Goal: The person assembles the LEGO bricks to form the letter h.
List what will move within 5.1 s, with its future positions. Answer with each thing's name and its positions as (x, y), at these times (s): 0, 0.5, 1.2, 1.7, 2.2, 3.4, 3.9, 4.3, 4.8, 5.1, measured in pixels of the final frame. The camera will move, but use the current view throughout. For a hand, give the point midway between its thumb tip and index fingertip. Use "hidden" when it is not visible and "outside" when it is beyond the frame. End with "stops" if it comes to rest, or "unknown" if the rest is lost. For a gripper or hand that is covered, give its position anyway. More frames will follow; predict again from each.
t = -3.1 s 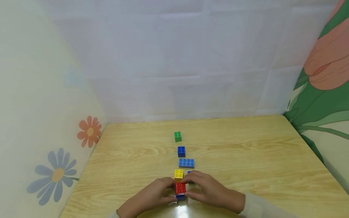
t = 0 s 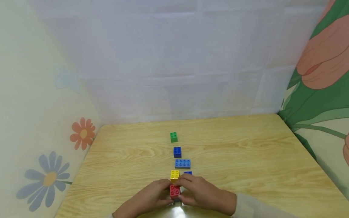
dark blue square brick: (177, 200) (177, 200) (177, 201) (177, 200) (177, 200) (177, 200) (172, 199) (168, 196) (164, 191) (161, 188)
red square brick: (175, 191) (175, 191) (175, 192) (175, 191) (175, 191) (174, 192) (170, 190) (166, 186) (162, 182) (159, 180)
left hand: (166, 193) (165, 194) (165, 193) (166, 193) (166, 193) (164, 194) (159, 193) (155, 190) (151, 185) (148, 182)
right hand: (164, 189) (164, 189) (164, 190) (164, 190) (165, 190) (170, 181) (173, 176) (176, 175) stops

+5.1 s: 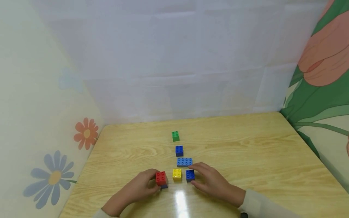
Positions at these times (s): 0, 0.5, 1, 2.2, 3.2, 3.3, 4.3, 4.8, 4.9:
dark blue square brick: (164, 187) (159, 183) (158, 182) hidden hidden hidden hidden (156, 181) (156, 181)
red square brick: (161, 178) (157, 175) stops
dark blue square brick: (190, 176) (190, 176) (191, 176) (193, 168) (191, 169) (191, 170) (191, 171) stops
left hand: (151, 181) (147, 177) (145, 176) (160, 159) (168, 170) (167, 171) (164, 174) (167, 175) (167, 176)

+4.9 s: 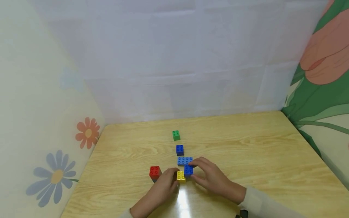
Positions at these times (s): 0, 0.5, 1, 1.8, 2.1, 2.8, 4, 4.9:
yellow square brick: (181, 177) (184, 179) (184, 181) stops

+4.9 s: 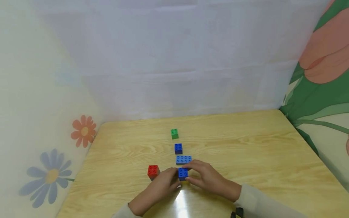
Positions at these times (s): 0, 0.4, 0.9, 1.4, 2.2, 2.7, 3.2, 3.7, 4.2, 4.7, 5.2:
dark blue square brick: (155, 180) (155, 180) (155, 180) (155, 180) (155, 180) (155, 180) (155, 180) (155, 180) (158, 180) (161, 182) (166, 185)
red square brick: (153, 171) (153, 171) (153, 171) (153, 171) (153, 171) (153, 171) (153, 171) (153, 171) (155, 172) (158, 173) (164, 176)
left hand: (170, 176) (170, 176) (170, 177) (170, 177) (172, 170) (162, 156) (146, 159) (144, 169) (146, 171) (149, 173) (155, 175)
right hand: (173, 171) (172, 172) (173, 172) (173, 172) (173, 168) (180, 153) (179, 156) stops

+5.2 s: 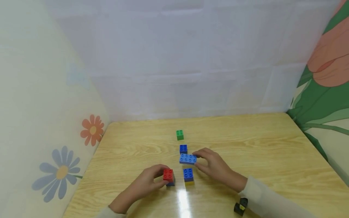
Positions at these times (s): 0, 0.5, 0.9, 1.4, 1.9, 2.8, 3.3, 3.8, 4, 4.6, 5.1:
red square brick: (168, 175) (173, 175) (174, 176) (175, 178) stops
light blue long brick: (188, 159) (184, 162) (181, 166) (179, 169) stops
right hand: (182, 158) (178, 161) (176, 165) (173, 168) (173, 170) (171, 171) stops

